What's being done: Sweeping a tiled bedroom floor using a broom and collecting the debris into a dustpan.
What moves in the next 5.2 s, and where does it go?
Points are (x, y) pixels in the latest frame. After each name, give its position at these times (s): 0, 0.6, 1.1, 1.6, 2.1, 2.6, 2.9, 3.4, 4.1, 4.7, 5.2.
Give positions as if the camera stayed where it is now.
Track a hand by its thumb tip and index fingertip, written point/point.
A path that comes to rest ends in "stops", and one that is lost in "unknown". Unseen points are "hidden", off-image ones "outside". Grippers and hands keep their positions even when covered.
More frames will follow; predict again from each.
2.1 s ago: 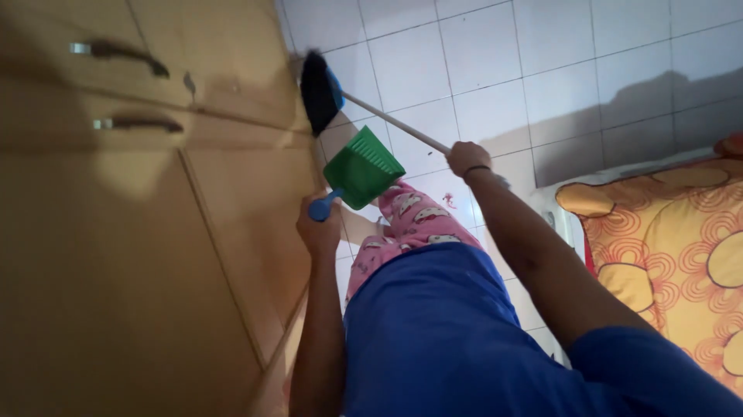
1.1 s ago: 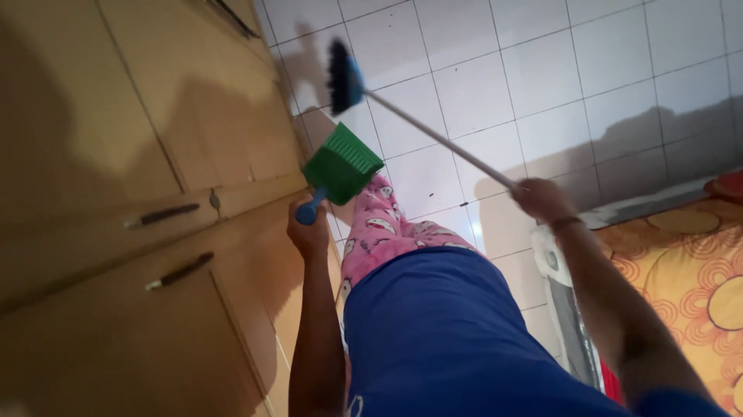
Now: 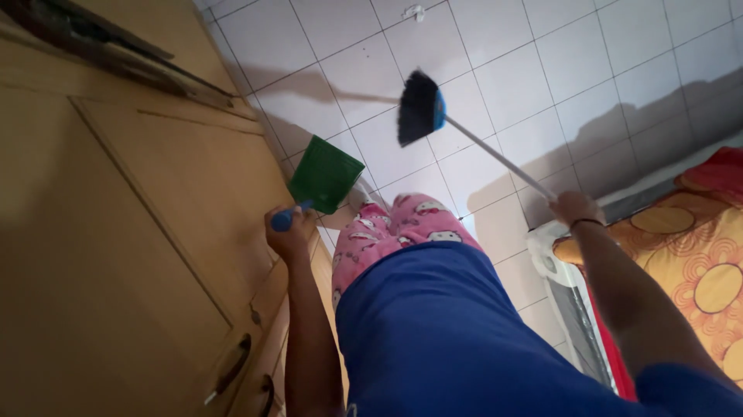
broom with blue head and grey handle: (478, 142) (342, 95) (333, 23) (435, 42) (490, 152) (356, 22) (294, 12) (419, 77) (454, 109) outside (478, 87)
green dustpan with blue handle: (322, 180) (323, 156) (317, 112) (320, 72) (321, 34) (296, 46) (286, 44) (284, 19) outside outside outside
left hand: (298, 209)/(285, 208) (286, 183)/(272, 183) (272, 146)/(258, 142) (259, 84)/(241, 82) (255, 37)/(241, 34) (229, 45)/(210, 41) (218, 44)/(204, 39) outside outside outside outside
right hand: (544, 201)/(562, 212) (421, 148)/(428, 151) (394, 69)/(396, 74) (468, 125)/(472, 137) (514, 246)/(512, 252) (411, 105)/(417, 115) (342, 72)/(345, 82) (444, 156)/(446, 170) (452, 210)/(450, 221) (415, 52)/(412, 64) (466, 159)/(460, 176)

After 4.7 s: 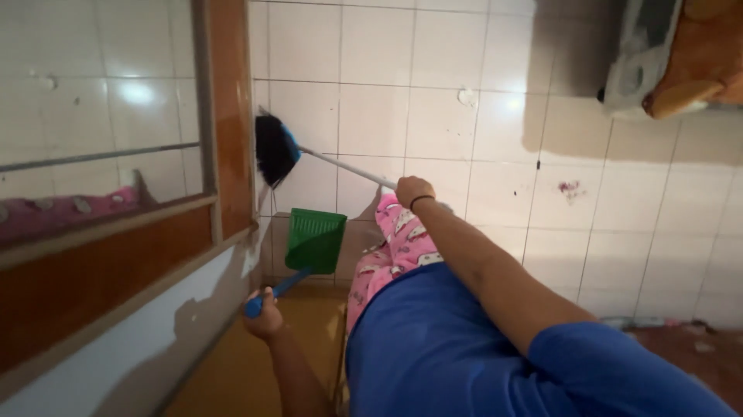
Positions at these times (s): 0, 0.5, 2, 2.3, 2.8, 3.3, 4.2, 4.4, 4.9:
broom with blue head and grey handle: (334, 162) (458, 150) (333, 76) (397, 88) (475, 125) (321, 15) (494, 30) (526, 30) outside
green dustpan with blue handle: (311, 247) (308, 203) (272, 126) (270, 114) (260, 89) (260, 68) outside outside outside
left hand: (268, 289)/(257, 290) (256, 232)/(246, 233) (216, 145)/(205, 142) (213, 122)/(202, 118) (204, 89)/(195, 85) (210, 78)/(198, 74) outside outside outside
right hand: (400, 191)/(405, 193) (523, 209)/(531, 215) (386, 120)/(391, 128) (452, 157)/(459, 166) (512, 207)/(512, 226) (384, 92)/(390, 97) (522, 103)/(523, 122) (547, 98)/(546, 123) outside

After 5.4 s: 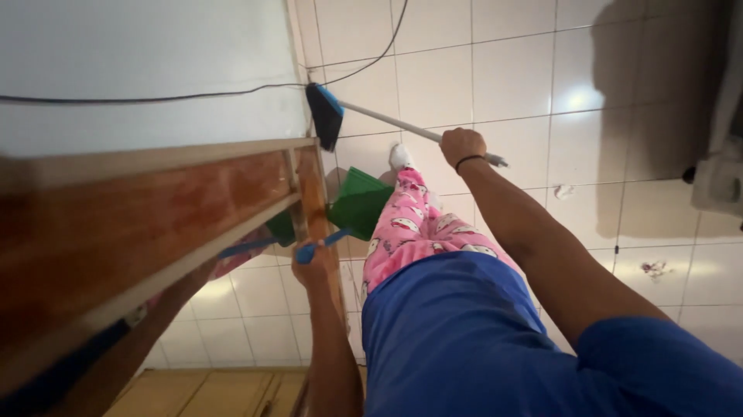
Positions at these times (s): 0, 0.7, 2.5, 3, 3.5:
broom with blue head and grey handle: (397, 123) (391, 108) (463, 64) (426, 8) (591, 28)
green dustpan with blue handle: (356, 208) (347, 152) hidden hidden hidden
left hand: (324, 241)/(311, 240) (266, 115)/(210, 106) unknown
right hand: (451, 140)/(453, 147) (457, 147)/(458, 148) (542, 108)/(546, 110) (488, 38)/(493, 49) (669, 104)/(673, 127)

